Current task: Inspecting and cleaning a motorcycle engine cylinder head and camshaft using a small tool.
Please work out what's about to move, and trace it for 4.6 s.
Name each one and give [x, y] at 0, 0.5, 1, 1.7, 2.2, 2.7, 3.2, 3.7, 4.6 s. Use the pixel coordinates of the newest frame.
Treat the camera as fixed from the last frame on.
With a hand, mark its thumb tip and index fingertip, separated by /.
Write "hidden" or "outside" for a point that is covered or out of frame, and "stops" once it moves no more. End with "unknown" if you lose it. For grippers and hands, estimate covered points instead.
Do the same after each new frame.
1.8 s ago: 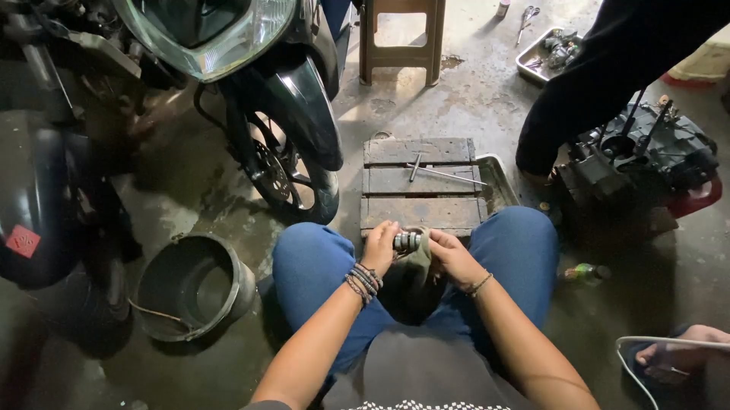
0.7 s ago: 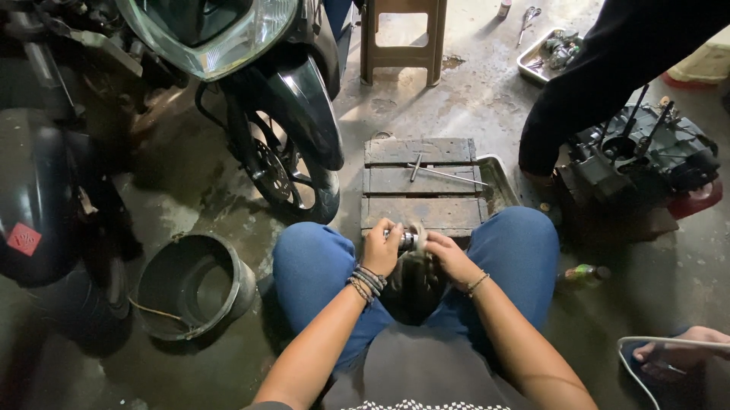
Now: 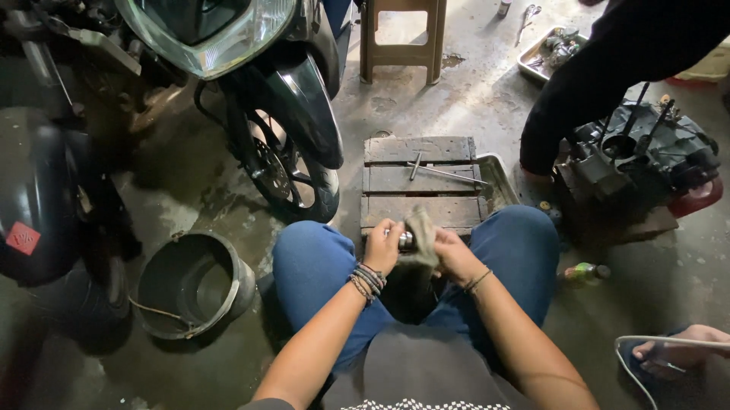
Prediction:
metal camshaft: [404, 239] [407, 241] [408, 247] [418, 243] [413, 229] [415, 248] [412, 244] [422, 253] [407, 238]
dirty grey-brown rag: [417, 256] [420, 269] [416, 280] [422, 282] [425, 265] [426, 273] [422, 277] [420, 284] [420, 272]
left hand: [401, 222]/[400, 235] [407, 226]/[404, 238] [411, 234]/[407, 244] [433, 249]/[418, 245] [390, 219]/[396, 228] [414, 232]/[418, 251] [409, 234]/[411, 243] [420, 244]/[404, 242] [401, 224]/[398, 232]
right hand: [426, 247]/[420, 238] [430, 235]/[421, 244] [415, 250]/[410, 243] [433, 239]/[428, 246] [445, 223]/[435, 230] [428, 239]/[422, 239] [419, 248]/[413, 239] [425, 244]/[417, 239] [427, 242]/[416, 236]

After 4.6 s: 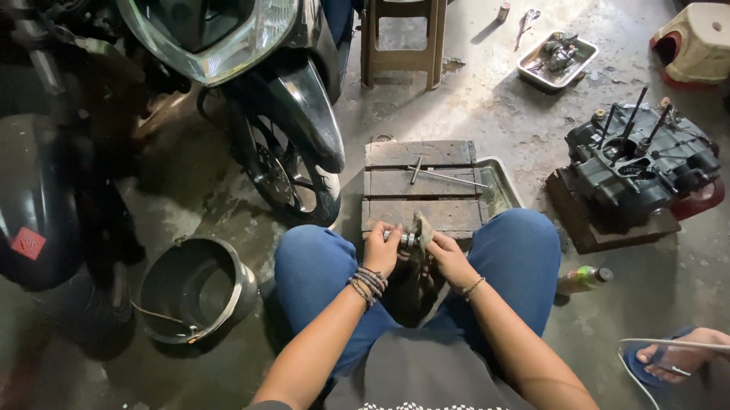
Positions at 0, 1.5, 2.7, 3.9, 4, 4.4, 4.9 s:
metal camshaft: [405, 239] [404, 243] [408, 238] [408, 236] [408, 238] [408, 238] [407, 203]
dirty grey-brown rag: [419, 273] [418, 283] [423, 272] [416, 282] [416, 283] [416, 283] [425, 251]
left hand: [399, 225]/[397, 234] [399, 234]/[399, 243] [390, 225]/[396, 238] [392, 224]/[396, 235] [392, 224]/[396, 236] [391, 223]/[394, 235] [394, 190]/[399, 202]
right hand: [425, 243]/[414, 237] [414, 260]/[408, 241] [450, 222]/[438, 230] [425, 249]/[423, 218] [423, 251]/[420, 220] [429, 242]/[426, 222] [429, 199]/[425, 190]

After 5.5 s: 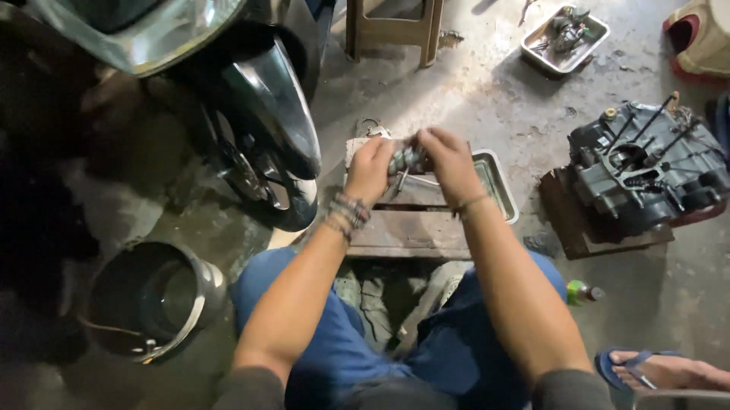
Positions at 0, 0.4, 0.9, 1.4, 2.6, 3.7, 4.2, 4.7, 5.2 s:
metal camshaft: [403, 159] [407, 174] [416, 168] [416, 176] [409, 184] [396, 177] [380, 177] [398, 188] [405, 199]
left hand: [393, 142]/[396, 146] [393, 146]/[400, 167] [400, 145]/[406, 166] [400, 151]/[406, 168] [392, 160]/[398, 179] [376, 161]/[385, 170] [367, 163]/[376, 162] [384, 165]/[394, 172] [395, 177]/[411, 179]
right hand: [413, 133]/[410, 134] [447, 147]/[422, 137] [464, 152]/[433, 132] [445, 159]/[427, 142] [469, 156]/[432, 169] [411, 196]/[409, 162] [422, 205]/[423, 208] [414, 208]/[411, 167] [417, 217]/[411, 177]

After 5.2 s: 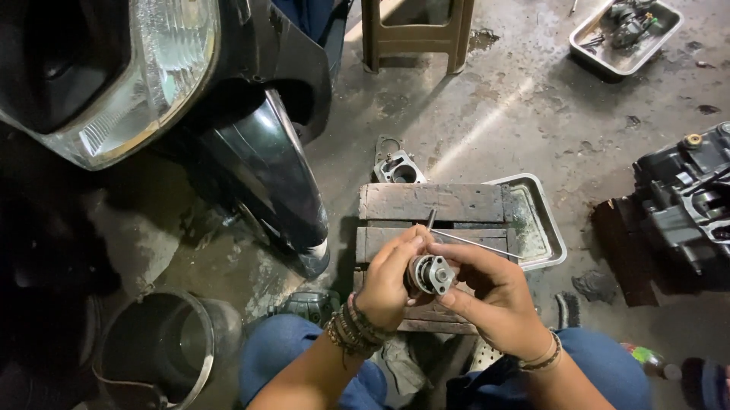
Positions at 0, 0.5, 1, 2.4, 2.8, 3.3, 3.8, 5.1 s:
metal camshaft: [428, 274] [378, 228] [450, 270] [414, 241] [455, 271] [427, 241] [400, 217] [441, 230]
left hand: [416, 242]/[435, 246] [364, 213]/[377, 217] [434, 247]/[451, 251] [395, 226]/[415, 227] [430, 254]/[444, 260] [406, 216]/[421, 232] [379, 206]/[393, 225] [420, 213]/[426, 221]
right hand: [442, 302]/[435, 250] [439, 285]/[444, 271] [427, 297]/[440, 214] [438, 276]/[437, 229] [434, 286]/[431, 226] [440, 252]/[435, 224] [473, 228]/[454, 237] [436, 221]/[424, 216]

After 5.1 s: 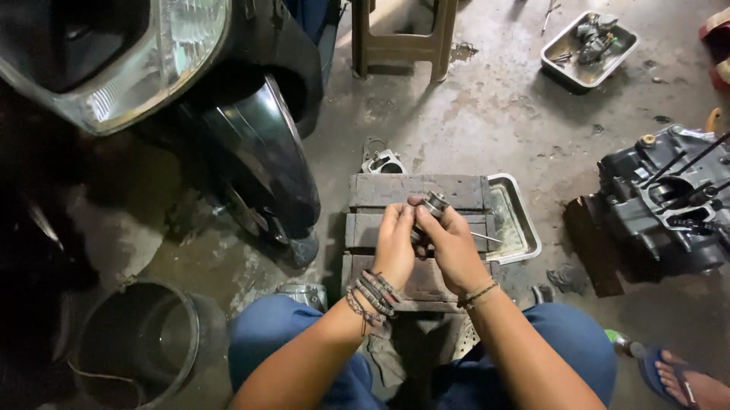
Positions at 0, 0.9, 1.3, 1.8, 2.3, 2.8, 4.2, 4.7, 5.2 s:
metal camshaft: [425, 219] [432, 228] [431, 232] [408, 203] [403, 201] [408, 205] [416, 195] [414, 195] [433, 182]
left hand: [406, 204]/[412, 212] [442, 234]/[439, 210] [431, 226]/[430, 218] [386, 189]/[396, 193] [380, 185]/[392, 187] [385, 188]/[397, 189] [391, 180]/[405, 179] [389, 179]/[403, 179] [411, 169]/[422, 172]
right hand: [420, 209]/[409, 206] [421, 244]/[433, 213] [418, 254]/[434, 220] [431, 242]/[437, 199] [443, 233]/[434, 209] [438, 234]/[432, 217] [467, 209]/[462, 172] [453, 214]/[450, 200] [485, 191]/[473, 174]

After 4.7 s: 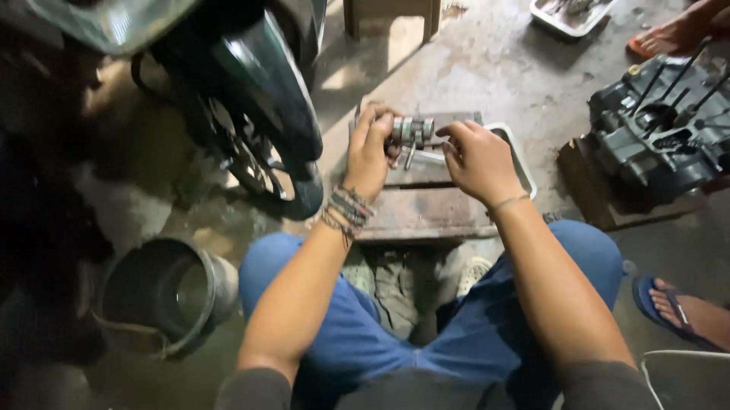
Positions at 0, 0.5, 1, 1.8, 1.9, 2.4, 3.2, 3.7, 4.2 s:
metal camshaft: [409, 130] [426, 121] [434, 116] stops
left hand: [386, 115]/[398, 117] [405, 109]/[415, 113] [405, 90]/[426, 104] [396, 90]/[422, 104] stops
right hand: [446, 149]/[442, 137] [473, 115]/[462, 100] [480, 117]/[471, 103] [484, 134]/[470, 114] [478, 132]/[465, 118] [470, 132]/[462, 117] [472, 137]/[463, 116] [471, 125]/[463, 91] [473, 138]/[465, 117]

